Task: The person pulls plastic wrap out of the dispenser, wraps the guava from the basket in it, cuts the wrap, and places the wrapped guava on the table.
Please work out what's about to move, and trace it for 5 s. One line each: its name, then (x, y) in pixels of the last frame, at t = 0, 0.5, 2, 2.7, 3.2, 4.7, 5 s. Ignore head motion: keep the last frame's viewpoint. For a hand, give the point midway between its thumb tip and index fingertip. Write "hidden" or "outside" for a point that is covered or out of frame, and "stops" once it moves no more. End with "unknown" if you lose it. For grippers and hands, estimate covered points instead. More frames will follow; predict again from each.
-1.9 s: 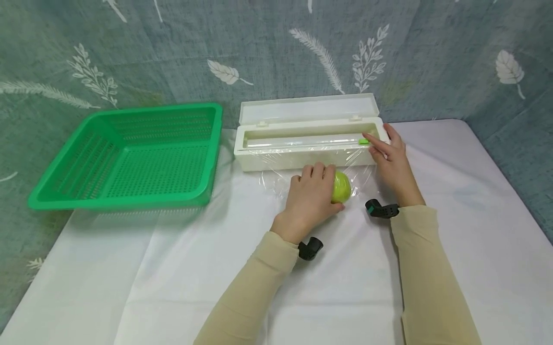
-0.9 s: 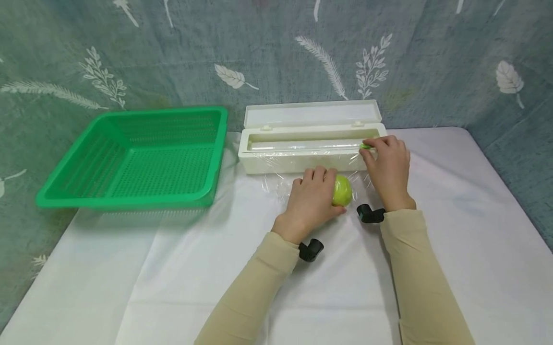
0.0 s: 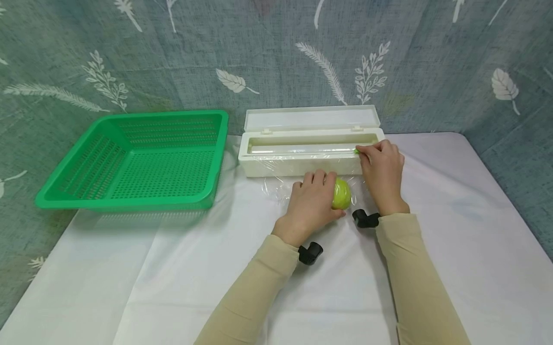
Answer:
small green slide cutter: (359, 150) (356, 152) (345, 152) (340, 153) (339, 153) (344, 153) hidden
right hand: (348, 150) (347, 151) (339, 153) stops

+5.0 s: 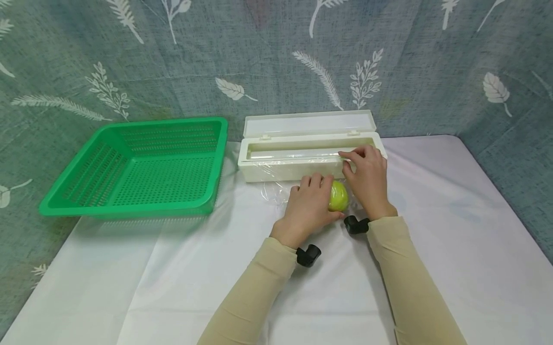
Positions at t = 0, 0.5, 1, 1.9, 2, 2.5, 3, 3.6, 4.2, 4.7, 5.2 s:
small green slide cutter: hidden hidden hidden (327, 156) (327, 156) (325, 156) (322, 156) (319, 156) (317, 157) stops
right hand: (332, 158) (324, 159) (321, 159) (320, 159) (320, 160) (320, 160) (318, 162) (318, 167) (318, 169) stops

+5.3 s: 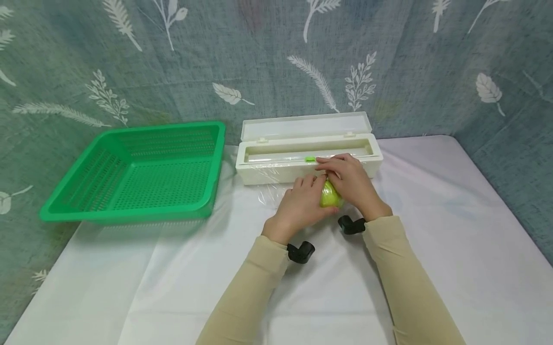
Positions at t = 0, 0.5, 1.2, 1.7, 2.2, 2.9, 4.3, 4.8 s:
green guava in plastic wrap: (326, 195) (325, 192) (317, 198) (312, 199) (313, 198) (316, 199) stops
left hand: (322, 192) (317, 193) (312, 191) (301, 183) (300, 171) (307, 170) (305, 166) (303, 166)
right hand: (310, 169) (311, 172) (294, 193) (291, 191) (292, 192) (295, 191) stops

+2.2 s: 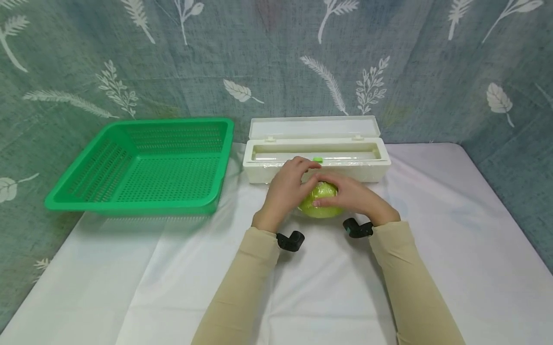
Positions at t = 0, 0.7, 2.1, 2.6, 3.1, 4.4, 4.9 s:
small green slide cutter: (318, 160) (318, 160) (317, 160) (313, 161) (312, 160) (303, 161) (305, 161)
left hand: (309, 172) (315, 171) (314, 167) (312, 167) (311, 167) (300, 163) (298, 161)

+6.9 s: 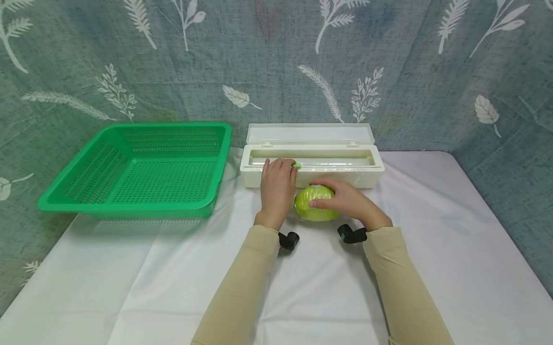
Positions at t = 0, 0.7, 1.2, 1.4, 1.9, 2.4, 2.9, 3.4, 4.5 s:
small green slide cutter: (296, 166) (294, 165) (294, 165) (293, 165) (292, 166) (291, 165) (290, 166) (291, 165) (282, 166)
left hand: (286, 166) (283, 166) (285, 165) (285, 166) (285, 166) (283, 166) (282, 165) (283, 168) (273, 165)

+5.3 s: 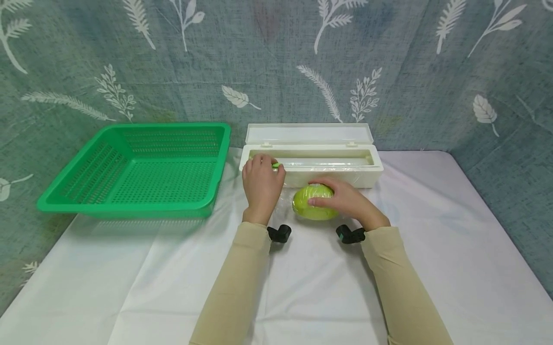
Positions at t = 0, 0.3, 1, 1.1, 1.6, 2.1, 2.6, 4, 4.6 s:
small green slide cutter: (276, 165) (275, 165) (272, 165) (271, 165) (270, 165) (267, 165) (264, 165) (259, 165) (256, 166)
left hand: (267, 165) (267, 165) (255, 158) (254, 158) (253, 158) (252, 159) (249, 158) (244, 158) (243, 157)

